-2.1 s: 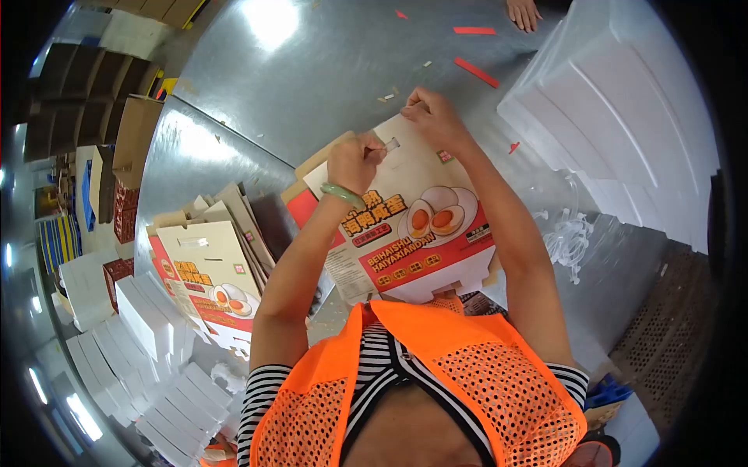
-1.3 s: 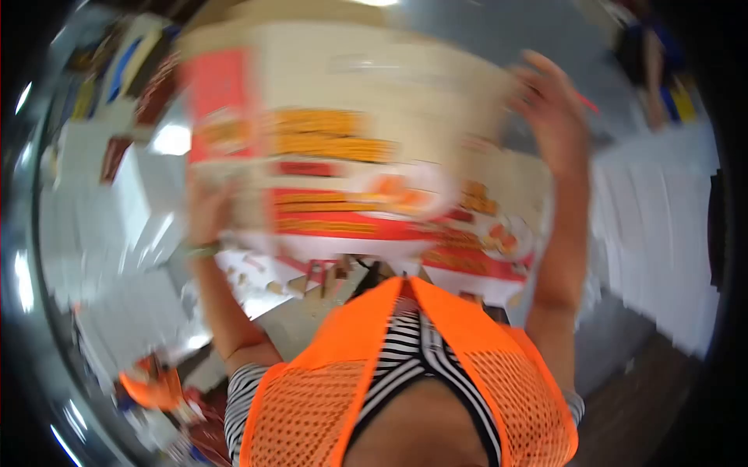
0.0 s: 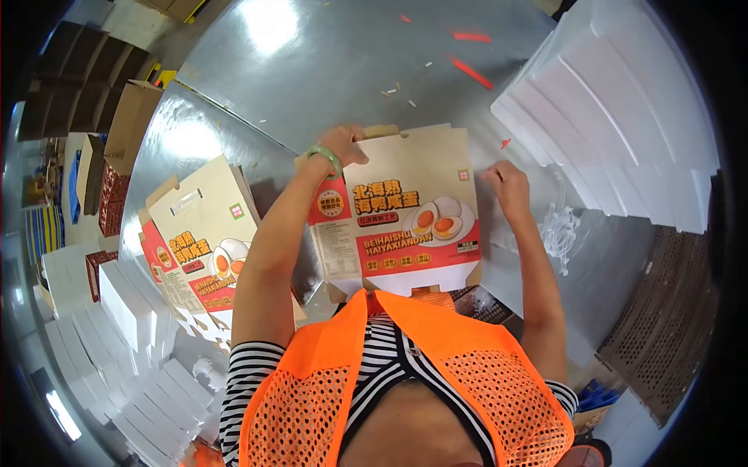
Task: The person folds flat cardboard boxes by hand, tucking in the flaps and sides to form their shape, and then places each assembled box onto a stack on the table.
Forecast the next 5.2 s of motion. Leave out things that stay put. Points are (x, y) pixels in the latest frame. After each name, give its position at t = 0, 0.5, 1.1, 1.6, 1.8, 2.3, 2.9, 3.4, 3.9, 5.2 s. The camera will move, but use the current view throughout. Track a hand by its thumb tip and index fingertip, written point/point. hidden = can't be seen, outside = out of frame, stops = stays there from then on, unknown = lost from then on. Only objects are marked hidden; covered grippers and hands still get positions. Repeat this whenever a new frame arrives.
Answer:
printed egg carton box: (397, 212) (390, 217) (385, 221) (390, 218) (387, 216) (398, 212) (398, 215) (397, 221) (394, 220) (204, 259)
clear plastic handle: (486, 177) (407, 181) (382, 163) (393, 174) (404, 167) (416, 155) (428, 151) (434, 149) (429, 148) (176, 213)
left hand: (363, 161)/(353, 145) (368, 158)/(364, 148) (378, 151)/(377, 146) (383, 163)/(390, 138) (367, 164)/(378, 135) (415, 162)/(413, 165) (426, 154)/(417, 167) (435, 160)/(428, 165) (431, 161)/(422, 157) (239, 215)/(231, 203)
right hand: (488, 175)/(488, 170) (398, 167)/(399, 164) (389, 163)/(401, 160) (420, 188)/(417, 171) (427, 170)/(425, 162) (433, 149)/(434, 142) (439, 140)/(441, 132) (436, 138)/(440, 136) (435, 132)/(440, 131) (461, 163)/(454, 144)

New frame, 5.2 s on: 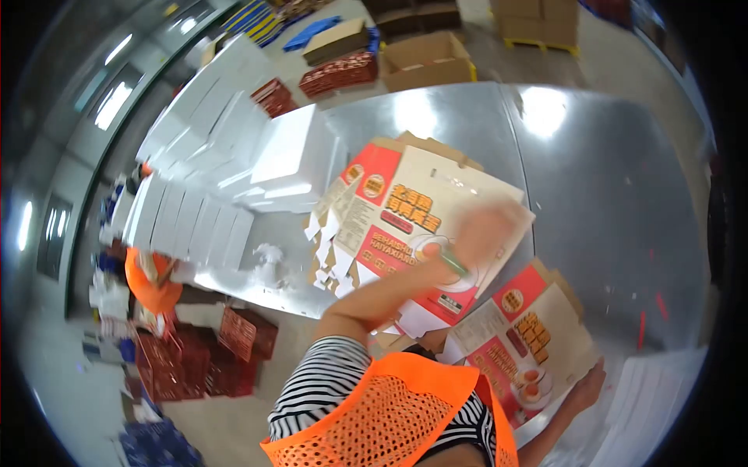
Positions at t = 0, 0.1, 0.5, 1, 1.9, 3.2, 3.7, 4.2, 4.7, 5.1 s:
printed egg carton box: (526, 344) (526, 344) (530, 339) (538, 333) (538, 352) (545, 356) (546, 372) (539, 379) (532, 358) (534, 356)
clear plastic handle: hidden (587, 334) (575, 330) (582, 329) (564, 321) (576, 340) (577, 336) (579, 348) (575, 341) (572, 336)
left hand: (510, 257)/(510, 242) (566, 316)/(567, 304) (574, 323)/(572, 321) (584, 320)/(578, 323) (563, 304)/(570, 299) (575, 338)/(565, 339) (579, 338)/(569, 333) (571, 343)/(596, 321) (526, 308)/(549, 275) (516, 308)/(511, 272)
right hand: (589, 369)/(599, 356) (582, 345)/(589, 328) (575, 329)/(579, 317) (582, 319)/(579, 322) (563, 318)/(559, 322) (594, 344)/(598, 343) (590, 336)/(595, 339) (597, 356)/(603, 353) (567, 454)/(575, 458) (551, 397)/(565, 398)

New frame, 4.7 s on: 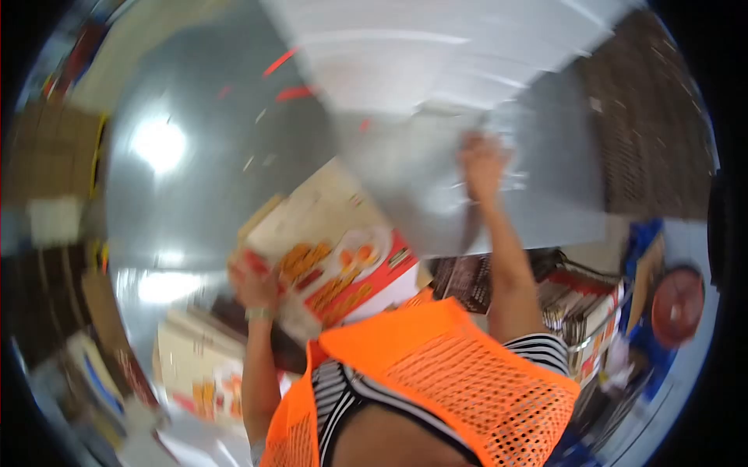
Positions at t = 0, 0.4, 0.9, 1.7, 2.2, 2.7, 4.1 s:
printed egg carton box: (327, 255) (321, 262) (262, 300) (180, 303) (170, 299) (162, 272) (190, 266)
left hand: (277, 269)/(240, 249) (277, 281)/(247, 285) (199, 279)/(216, 275) (181, 325)/(153, 307) (184, 338)/(167, 318) (193, 353)/(142, 303) (180, 348)/(159, 314)
right hand: (463, 155)/(470, 138) (374, 219)/(377, 196) (324, 323)/(284, 291) (179, 269)/(139, 287) (190, 286)/(167, 284) (168, 237)/(134, 231) (251, 185)/(240, 157)

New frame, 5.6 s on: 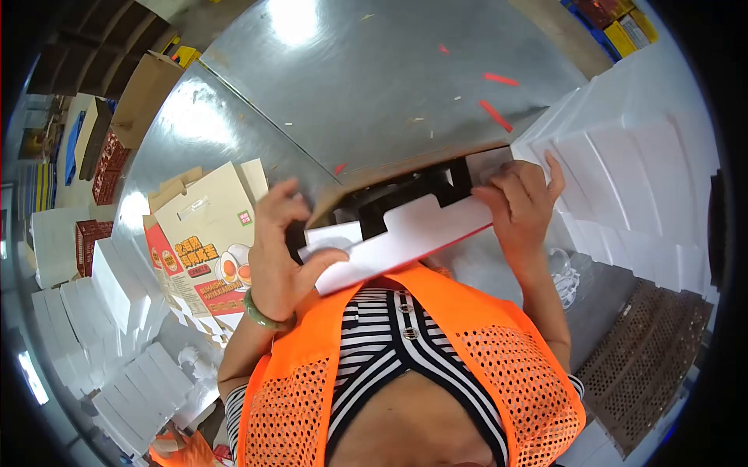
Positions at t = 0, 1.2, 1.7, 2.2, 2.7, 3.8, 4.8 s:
printed egg carton box: (403, 219) (377, 181) (380, 190) (396, 171) (372, 166) (382, 168) (401, 171)
left hand: (336, 239)/(319, 192) (282, 210)/(272, 187) (246, 226)/(269, 194) (295, 196)/(266, 135) (262, 175)/(233, 153) (275, 167)/(271, 147) (284, 153)/(299, 119)
right hand: (485, 181)/(501, 179) (496, 186)/(468, 162) (490, 220)/(465, 209) (523, 164)/(525, 155) (492, 164)/(521, 125) (498, 178)/(514, 147) (496, 167)/(532, 138)

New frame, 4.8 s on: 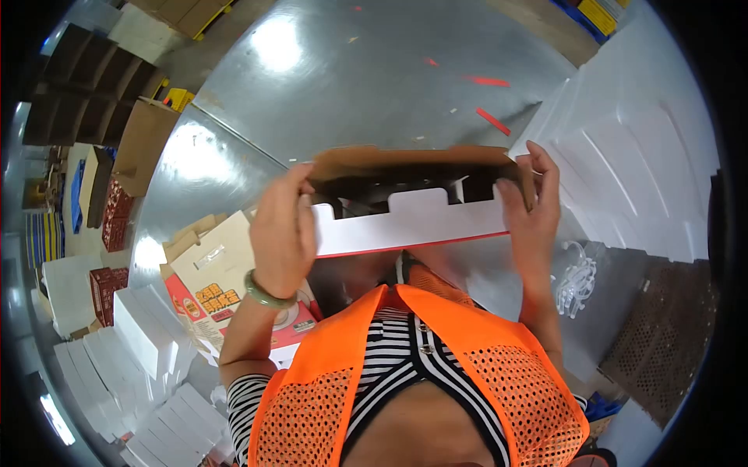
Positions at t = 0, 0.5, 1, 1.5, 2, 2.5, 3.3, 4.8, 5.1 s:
printed egg carton box: (228, 292) (228, 292) (228, 292) (228, 292) (228, 292) (228, 292) (228, 292) (260, 323) (261, 324)
printed egg carton box: (411, 204) (413, 185) (411, 196) (410, 199) (413, 183) (409, 151) (423, 91) (536, 91) (536, 91)
clear plastic handle: (210, 258) (210, 258) (210, 258) (210, 258) (210, 258) (210, 258) (210, 258) (228, 295) (233, 288)
left hand: (295, 200)/(304, 166) (340, 214)/(329, 200) (339, 198)/(315, 146) (321, 170)/(326, 160) (354, 190)/(355, 155) (337, 121)/(333, 96) (387, 121)/(368, 112) (215, 307)/(191, 308) (271, 373)/(275, 377)
right hand: (501, 183)/(533, 147) (488, 196)/(511, 172) (483, 187)/(492, 131) (490, 180)/(459, 161) (467, 181)/(448, 143) (473, 150)/(457, 97) (485, 127)/(472, 121) (251, 279)/(233, 254) (262, 285)/(243, 262)

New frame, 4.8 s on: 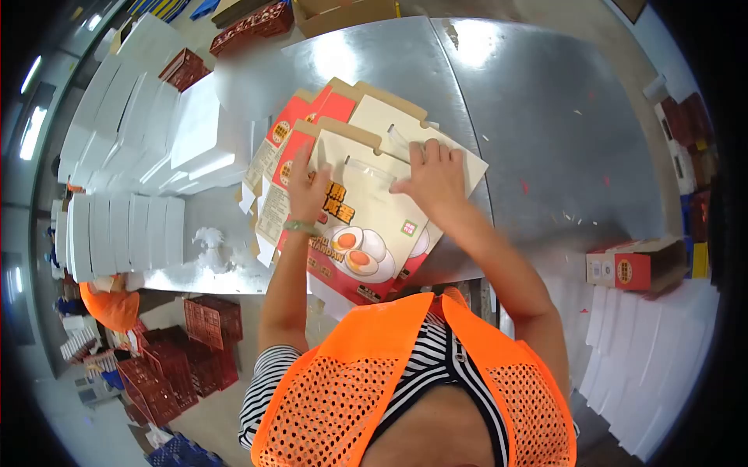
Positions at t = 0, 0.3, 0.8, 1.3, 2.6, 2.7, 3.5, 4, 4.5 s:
printed egg carton box: (348, 219) (337, 221) (454, 182) (587, 194) (603, 184) (614, 185) (595, 241) (576, 249) (578, 281)
left hand: (329, 168)/(300, 145) (298, 267)/(287, 272) (411, 201)/(369, 135) (563, 188)/(574, 160) (563, 146)/(612, 169) (565, 146)/(608, 166) (536, 205)/(519, 201) (544, 224)/(548, 212) (531, 234)/(553, 215)
right hand: (402, 181)/(412, 149) (400, 194)/(407, 162) (547, 177)/(543, 163) (576, 242)/(578, 222) (642, 223)/(644, 223) (642, 232)/(646, 230) (634, 271)/(641, 271) (575, 297)/(610, 267) (641, 296)/(637, 278)

